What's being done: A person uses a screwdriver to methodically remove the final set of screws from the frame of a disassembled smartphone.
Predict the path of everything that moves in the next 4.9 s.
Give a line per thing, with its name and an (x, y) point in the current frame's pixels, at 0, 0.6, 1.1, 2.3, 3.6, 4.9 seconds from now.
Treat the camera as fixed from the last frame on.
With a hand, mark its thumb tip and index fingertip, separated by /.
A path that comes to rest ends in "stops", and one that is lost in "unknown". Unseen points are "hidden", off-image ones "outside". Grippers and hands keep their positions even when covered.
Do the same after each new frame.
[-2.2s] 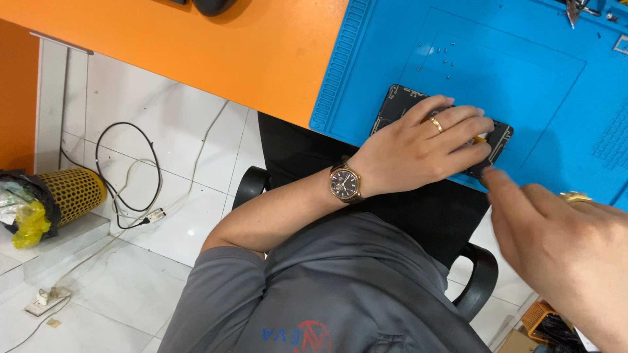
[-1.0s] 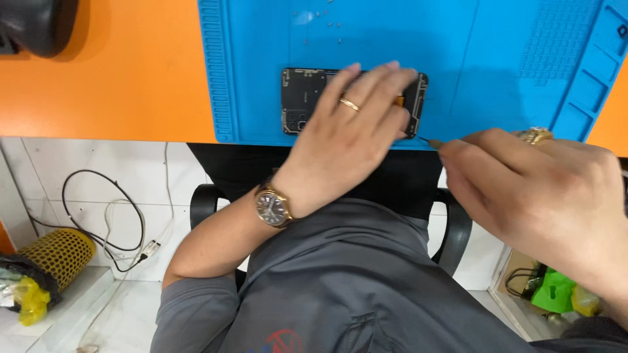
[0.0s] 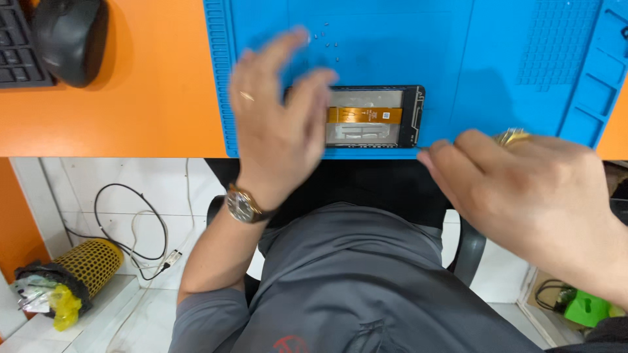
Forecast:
disassembled black smartphone: (353, 117) (353, 117) (353, 117) (353, 117) (335, 125) (330, 131)
yellow-handled precision screwdriver: (430, 152) (429, 151) (428, 151) (518, 113) (570, 110) (390, 140)
left hand: (322, 91)/(328, 76) (376, 130)/(385, 128) (415, 155)/(404, 145) (363, 63)/(366, 48) (292, 128)/(266, 97) (365, 153)/(348, 122)
right hand: (420, 174)/(454, 175) (422, 188)/(419, 146) (448, 182)/(425, 157) (509, 117)/(516, 111) (558, 114)/(569, 106) (370, 147)/(380, 137)

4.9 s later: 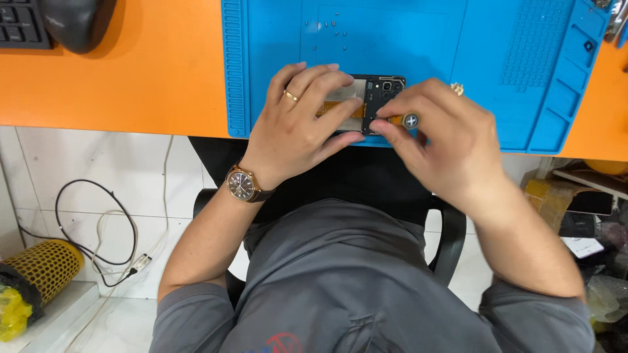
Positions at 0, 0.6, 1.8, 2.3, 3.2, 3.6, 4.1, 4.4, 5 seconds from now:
yellow-handled precision screwdriver: (394, 121) (398, 121) (372, 130) (382, 123) (428, 118) (447, 116) (463, 127) (455, 125) (440, 122)
left hand: (368, 135)/(354, 104) (378, 136)/(363, 113) (367, 129)/(366, 109) (368, 131)/(366, 112) (372, 128)/(364, 124) (362, 115)/(365, 107) (279, 16)/(283, 15) (361, 118)/(351, 104) (377, 128)/(371, 112)
right hand: (375, 127)/(385, 117) (379, 132)/(384, 114) (401, 134)/(381, 147) (399, 132)/(384, 136) (404, 145)/(397, 146) (435, 122)/(442, 119) (444, 124)/(461, 122) (423, 128)/(436, 120) (415, 117)/(421, 114)

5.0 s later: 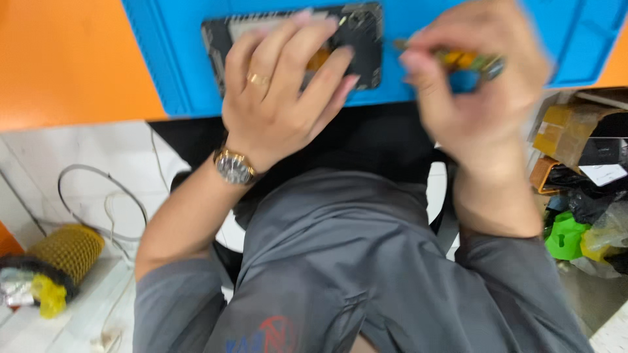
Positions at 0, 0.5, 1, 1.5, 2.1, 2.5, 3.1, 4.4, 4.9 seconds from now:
yellow-handled precision screwdriver: (446, 58) (433, 32) hidden hidden hidden hidden (424, 38) hidden hidden
left hand: (357, 77)/(347, 53) (363, 69)/(356, 48) (362, 96)/(359, 61) (382, 102)/(387, 74) (339, 72)/(349, 44) (362, 83)/(373, 57) (366, 79)/(362, 48) outside (362, 51)/(351, 26)
right hand: (409, 54)/(418, 48) (431, 25)/(442, 27) (391, 45)/(451, 36) (434, 102)/(431, 77) (430, 51)/(404, 22) (454, 72)/(429, 46) (425, 60)/(440, 32) outside/(469, 31) outside/(459, 16)

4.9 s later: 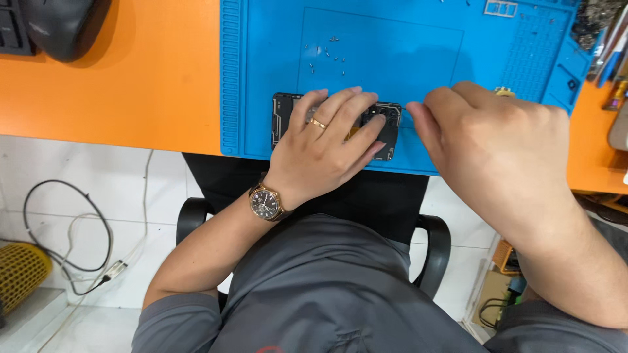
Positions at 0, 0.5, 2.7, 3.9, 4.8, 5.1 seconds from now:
right hand: (411, 110)/(447, 128) (411, 123)/(416, 111) (411, 139)/(427, 136) (415, 151)/(419, 148) (434, 137)/(431, 136) (433, 143)/(422, 130)

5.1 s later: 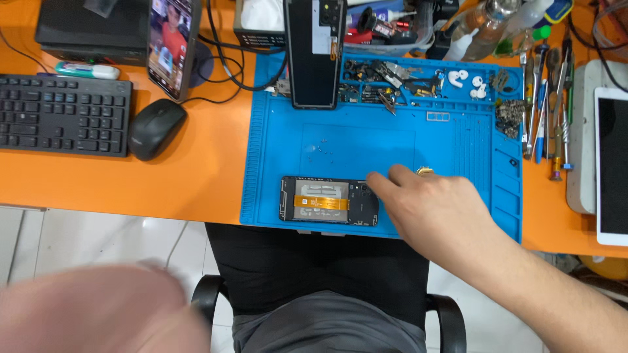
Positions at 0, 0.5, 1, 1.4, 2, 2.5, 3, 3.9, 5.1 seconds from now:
yellow-handled precision screwdriver: hidden hidden (379, 189) (372, 216) (366, 221) (387, 234) (382, 235) (387, 198) hidden
left hand: (62, 335)/(84, 332) (349, 201)/(352, 186) (364, 185)/(352, 186) (315, 155)/(308, 152) (338, 211)/(343, 210) (344, 217)/(346, 217) (353, 219)/(351, 223) (307, 161)/(302, 161) (318, 204)/(327, 203)
right hand: (392, 200)/(382, 191) (383, 198)/(376, 188) (383, 199)/(384, 196) (374, 223)/(383, 229) (365, 238)/(377, 241) (383, 244)/(364, 234) (382, 252)/(367, 234) (386, 208)/(393, 207) (345, 236)/(339, 228)

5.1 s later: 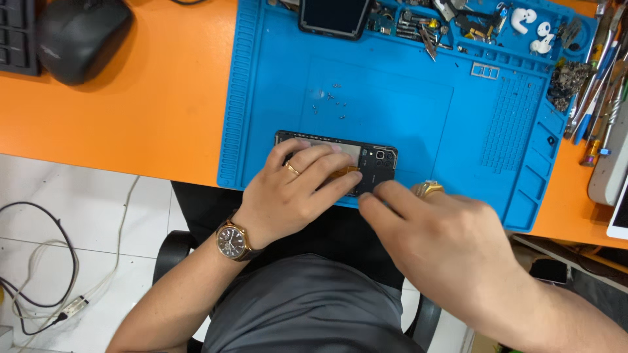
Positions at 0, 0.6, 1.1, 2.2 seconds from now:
yellow-handled precision screwdriver: hidden (387, 206) (382, 210) (443, 203)
left hand: (343, 174)/(358, 176) (355, 197)/(356, 191) (354, 197)/(349, 196) (350, 185)/(347, 194)
right hand: (376, 219)/(370, 209) (382, 220)/(359, 208) (396, 225)/(368, 216) (441, 229)/(431, 211)

